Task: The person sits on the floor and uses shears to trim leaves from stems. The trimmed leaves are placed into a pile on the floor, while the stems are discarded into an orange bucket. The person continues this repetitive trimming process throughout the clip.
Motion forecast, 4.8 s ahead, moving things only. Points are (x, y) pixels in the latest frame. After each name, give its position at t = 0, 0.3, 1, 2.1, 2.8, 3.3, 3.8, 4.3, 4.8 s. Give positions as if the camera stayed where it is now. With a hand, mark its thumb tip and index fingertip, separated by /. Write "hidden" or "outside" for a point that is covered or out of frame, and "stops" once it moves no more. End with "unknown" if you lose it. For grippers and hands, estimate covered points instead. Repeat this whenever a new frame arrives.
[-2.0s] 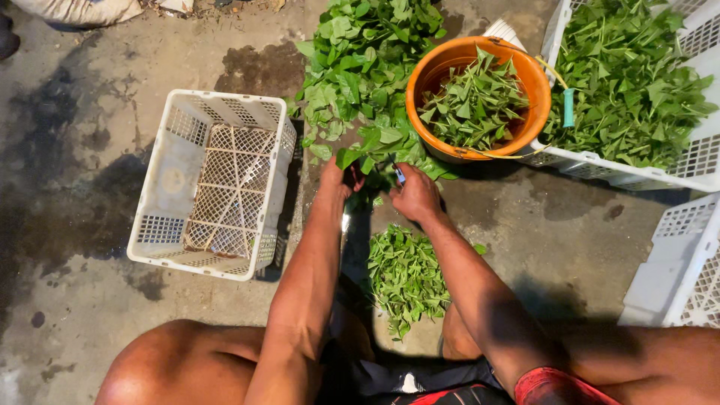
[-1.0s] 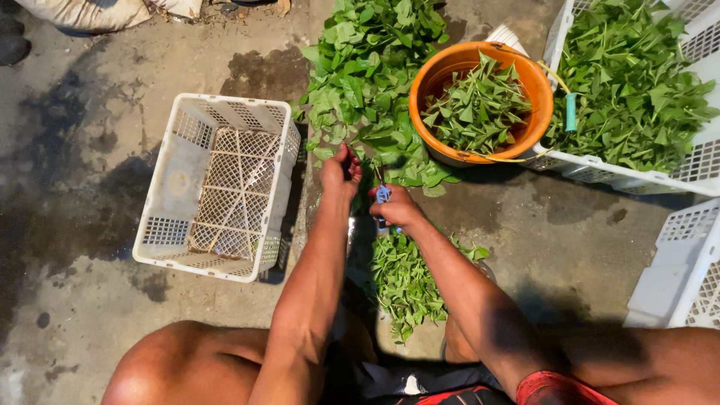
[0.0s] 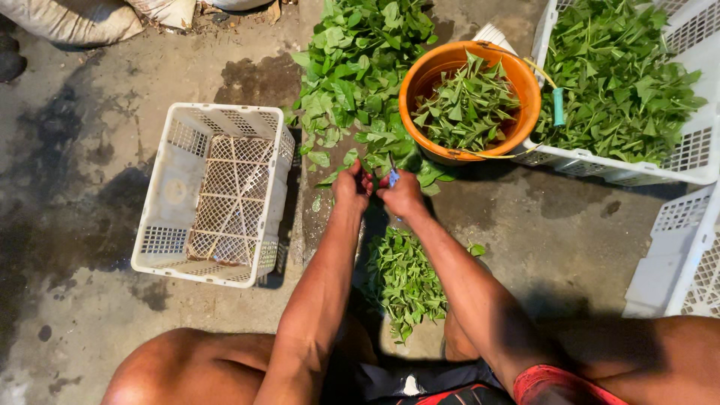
blue-handled shears: (393, 177) (391, 176) (391, 178) (398, 181) (415, 147) (486, 110) (419, 139) (403, 168) (400, 167)
leafy green sprig: (374, 168) (373, 164) (379, 170) (384, 177) (421, 132) hidden hidden hidden hidden
leafy green sprig: hidden hidden hidden hidden hidden hidden hidden (339, 150) (359, 158)
left hand: (356, 161)/(359, 166) (350, 158)/(354, 164) (356, 165)/(364, 166) (367, 168)/(369, 171) (345, 152)/(352, 160) (346, 169)/(339, 162) (356, 170)/(352, 166) (322, 144)/(324, 149) (340, 148)/(347, 151)
right hand: (378, 193)/(384, 184) (385, 196)/(389, 179) (389, 202)/(394, 187) (400, 191)/(404, 186) (394, 154)/(396, 154) (465, 118)/(483, 96) (402, 147)/(409, 139) (390, 180)/(395, 170) (378, 177)/(380, 164)

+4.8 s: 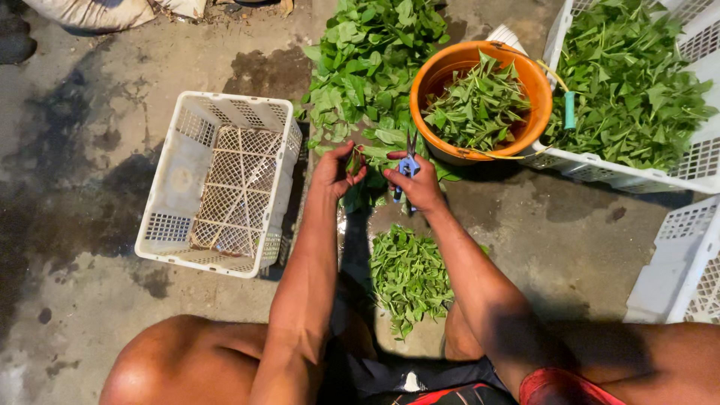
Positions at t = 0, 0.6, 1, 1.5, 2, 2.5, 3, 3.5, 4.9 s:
blue-handled shears: (408, 164) (424, 158) (392, 180) (399, 174) (403, 172) (408, 175) (412, 176) (394, 181) (418, 177)
leafy green sprig: (367, 154) (378, 160) (365, 152) (381, 162) (385, 169) (388, 169) (384, 164) (379, 164) hidden
left hand: (349, 143)/(355, 147) (362, 149)/(368, 158) (354, 151)/(364, 153) (364, 157)/(370, 162) (367, 157)/(363, 167) (376, 160)/(370, 167) (361, 150)/(361, 156) (361, 151)/(362, 154) (355, 164)/(353, 156)
right hand: (386, 174)/(389, 161) (409, 154)/(409, 154) (386, 200)/(390, 183) (393, 186)/(399, 179) (401, 185)/(402, 164) (405, 188)/(404, 165) (401, 194)/(403, 179) (380, 200)/(384, 179) (404, 190)/(413, 188)

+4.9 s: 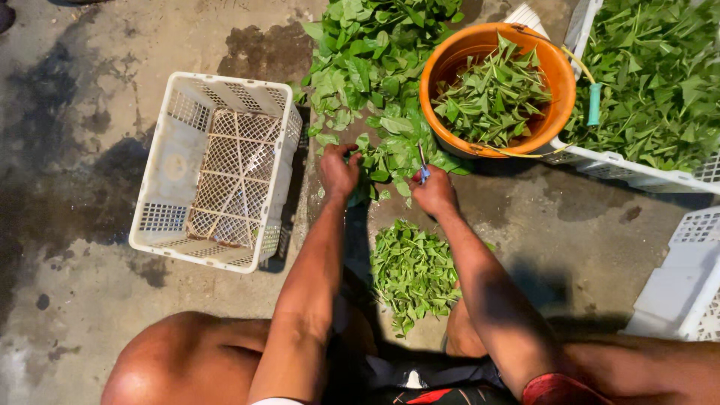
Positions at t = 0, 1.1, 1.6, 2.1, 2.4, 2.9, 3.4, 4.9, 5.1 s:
blue-handled shears: (424, 170) (415, 172) (413, 158) (419, 153) (416, 162) (404, 166) (403, 160) (426, 159) (429, 163)
leafy green sprig: hidden (348, 123) (381, 135) (392, 143) (387, 145) (380, 148) (385, 152) hidden hidden
left hand: (357, 155)/(354, 147) (322, 117)/(323, 116) (357, 122)/(361, 126) (370, 129)/(373, 132) (364, 131)/(364, 139) (355, 133)/(359, 137) (363, 136)/(365, 140) (364, 150)/(367, 153) (393, 198)/(397, 198)
right hand: (408, 184)/(418, 182) (403, 186)/(408, 179) (402, 174)/(405, 158) (408, 164)/(414, 156) (407, 178)/(412, 163) (391, 186)/(401, 171) (392, 183)/(407, 161) (411, 181)/(425, 173) (418, 182)/(425, 176)

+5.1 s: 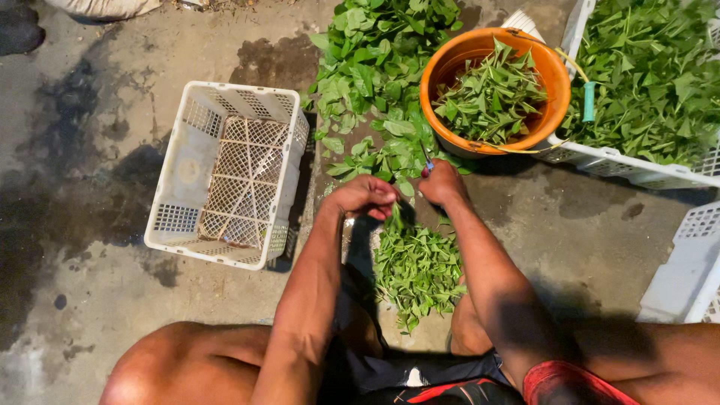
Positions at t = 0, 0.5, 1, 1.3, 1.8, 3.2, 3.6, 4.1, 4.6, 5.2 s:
blue-handled shears: (429, 164) (427, 172) (422, 174) (420, 175) (420, 176) (398, 170) (401, 165) (406, 164) (413, 162) (416, 161)
leafy green sprig: hidden hidden hidden hidden (355, 160) (364, 131) (374, 136) (380, 139) (381, 136) (396, 147)
left hand: (393, 197)/(398, 198) (344, 153)/(342, 150) (365, 171)/(364, 154) (361, 179)/(354, 158) (338, 150)/(336, 151) (366, 140)/(367, 140) (376, 146)/(377, 144) (381, 151)/(382, 147) (366, 137)/(371, 144) (376, 140)/(376, 150)
right hand: (418, 183)/(426, 176) (421, 189)/(425, 183) (415, 189)/(420, 184) (414, 191)/(419, 185) (413, 192)/(418, 187) (391, 190)/(393, 174) (391, 184)/(395, 163) (399, 179)/(403, 166) (408, 179)/(413, 153) (416, 181)/(414, 158)

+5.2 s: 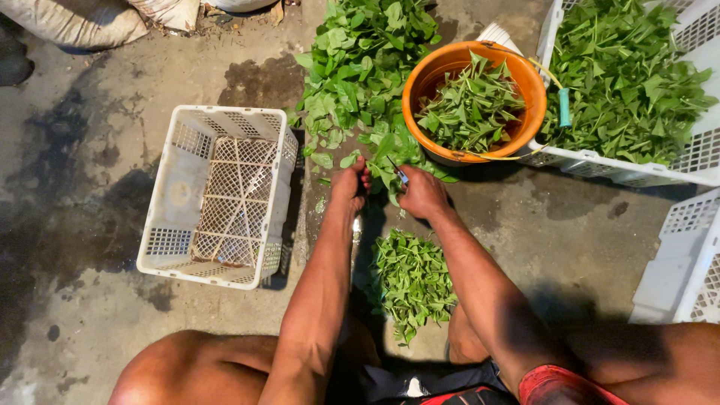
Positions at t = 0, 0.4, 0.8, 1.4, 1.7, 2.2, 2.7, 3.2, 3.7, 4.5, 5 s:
blue-handled shears: (402, 177) (407, 174) (402, 184) (399, 185) (404, 179) (419, 150) (422, 155) (396, 186) (410, 158) (520, 114) (492, 108)
leafy green sprig: (382, 163) (386, 169) (380, 177) (378, 175) (381, 173) (424, 134) hidden hidden hidden hidden hidden
small green cutting: hidden hidden hidden hidden hidden hidden hidden hidden (377, 147) (507, 104) hidden
bunch of trimmed green cuttings: (470, 106) (470, 106) (470, 106) (470, 106) (470, 106) (470, 106) (470, 106) (470, 106) (470, 106) (470, 106) (483, 98)
left hand: (363, 156)/(363, 166) (365, 159)/(364, 168) (356, 163)/(356, 172) (355, 162)/(357, 171) (353, 164)/(355, 175) (337, 151)/(347, 158) (337, 171)/(334, 168) (352, 157)/(341, 163) (368, 150)/(365, 148) (351, 141)/(341, 130) (471, 130)/(472, 95)
right hand: (402, 195)/(400, 174) (408, 189)/(406, 176) (402, 198)/(398, 173) (397, 203)/(396, 174) (397, 190)/(397, 179) (403, 152)/(406, 150) (409, 158)/(410, 153) (386, 193)/(387, 187) (391, 160)/(399, 150) (489, 111)/(517, 93) (477, 127)/(495, 90)

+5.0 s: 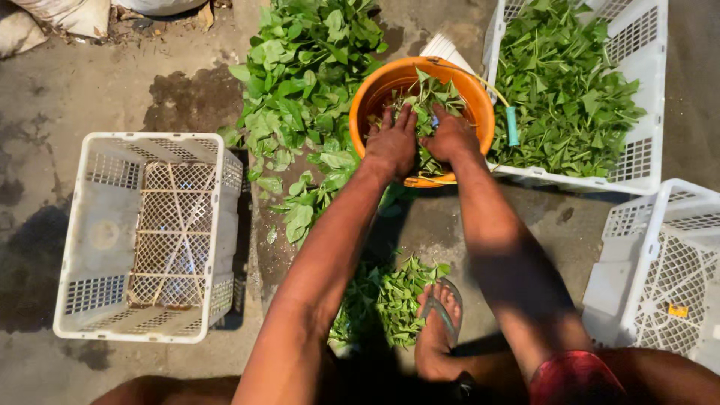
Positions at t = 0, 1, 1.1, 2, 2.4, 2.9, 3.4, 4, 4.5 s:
blue-handled shears: (435, 120) (427, 116) (426, 111) (353, 202) (359, 204) (345, 210) (340, 208) (342, 205) (344, 204)
broad-leaved green sprig: hidden hidden hidden hidden hidden (282, 165) (311, 168) (335, 169) (325, 158)
bunch of trimmed green cuttings: (425, 113) (423, 113) (416, 118) (420, 132) stops
left hand: (415, 147)/(414, 109) (396, 134)/(404, 117) (378, 129)/(385, 108) (316, 185)/(312, 174) (278, 176)/(279, 177) (252, 177)/(258, 168) (275, 169)/(280, 162) (303, 164)/(311, 160) (283, 157)/(286, 152)
right hand: (422, 141)/(436, 101) (425, 136)/(429, 111) (423, 132)/(429, 110) (344, 210)/(342, 193) (352, 215)/(348, 201) (341, 216)/(335, 204) (330, 214)/(332, 196) (331, 198)/(332, 181) (339, 217)/(342, 201)

